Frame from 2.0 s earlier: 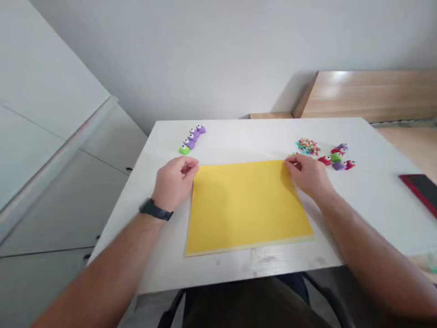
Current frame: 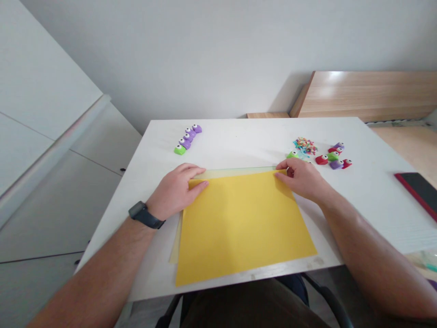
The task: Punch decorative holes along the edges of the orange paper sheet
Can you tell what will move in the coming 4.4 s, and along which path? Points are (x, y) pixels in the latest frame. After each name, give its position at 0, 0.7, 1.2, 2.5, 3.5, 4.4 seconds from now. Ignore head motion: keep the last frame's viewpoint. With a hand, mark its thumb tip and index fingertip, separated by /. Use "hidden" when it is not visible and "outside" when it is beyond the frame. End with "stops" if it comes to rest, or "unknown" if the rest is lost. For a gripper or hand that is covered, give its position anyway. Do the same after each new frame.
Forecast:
stack of yellow and pale green paper sheets: (242, 221) (241, 223) (241, 223) (242, 220) (246, 177) (242, 153)
left hand: (207, 181)/(207, 172) (207, 182)/(208, 170) (208, 182)/(208, 172) (207, 181)/(205, 168) (203, 166)/(207, 156) unknown
right hand: (279, 174)/(278, 172) (278, 175)/(277, 168) (278, 176)/(275, 170) (281, 170)/(279, 169) (309, 149)/(304, 139) (297, 160)/(291, 145)

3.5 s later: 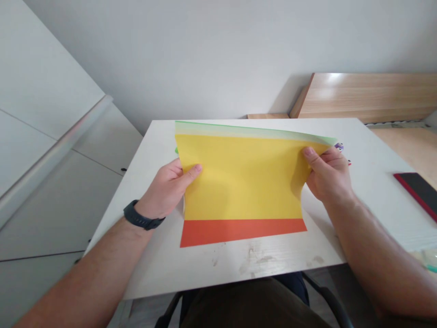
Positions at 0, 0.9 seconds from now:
stack of yellow and pale green paper sheets: (246, 177) (242, 153)
right hand: (308, 149)/(303, 140) (296, 159)/(290, 145)

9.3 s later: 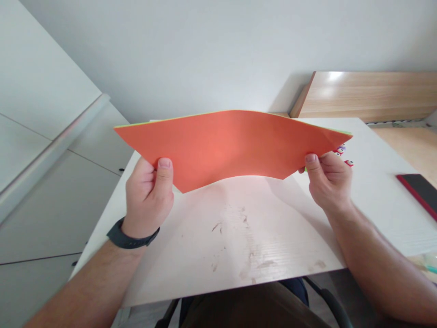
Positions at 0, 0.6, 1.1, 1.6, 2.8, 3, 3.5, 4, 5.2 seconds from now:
orange paper sheet: (236, 147) (241, 156) (249, 215) (256, 216) (263, 220) (265, 219) (271, 219) (267, 222) (267, 222)
green craft punch with eyes: hidden hidden (293, 158) (293, 158) (295, 149) (303, 146) (290, 144) (235, 170) (233, 174)
right hand: (309, 156)/(303, 164) (310, 155)/(300, 158) (286, 178)/(298, 187) (292, 177)/(300, 185) (293, 155)/(296, 146) (298, 151)/(301, 140) (294, 146)/(288, 138) (231, 176)/(231, 165) (229, 182)/(229, 169)

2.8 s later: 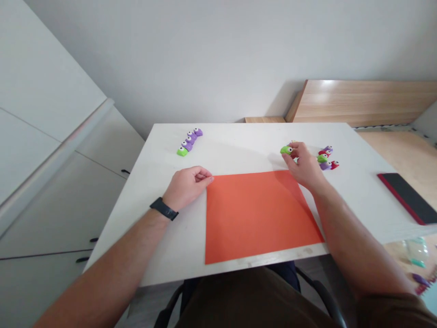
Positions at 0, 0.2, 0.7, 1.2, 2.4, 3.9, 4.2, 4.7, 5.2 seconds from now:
green craft punch with eyes: (286, 150) (291, 147) (277, 145) (233, 168) (231, 172) (226, 171) (224, 174) (224, 175) (224, 178)
left hand: (213, 179)/(211, 179) (215, 177)/(213, 178) (220, 179)/(218, 180) (221, 181)/(218, 178) (219, 182)/(219, 178) (221, 183)/(220, 184) stops
right hand: (284, 155)/(287, 147) (287, 151)/(290, 142) (280, 146)/(277, 140) (229, 174)/(229, 165) (228, 179)/(228, 168) (228, 178)/(221, 167) (227, 179)/(219, 168) (228, 182)/(218, 170) (227, 184)/(219, 175)

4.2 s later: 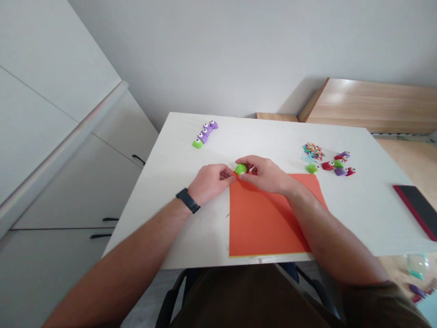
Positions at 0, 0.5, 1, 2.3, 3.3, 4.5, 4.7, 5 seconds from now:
right hand: (243, 175)/(236, 163) (243, 178)/(234, 166) (243, 180)/(235, 170) (242, 182)/(233, 170) (240, 182)/(234, 175) stops

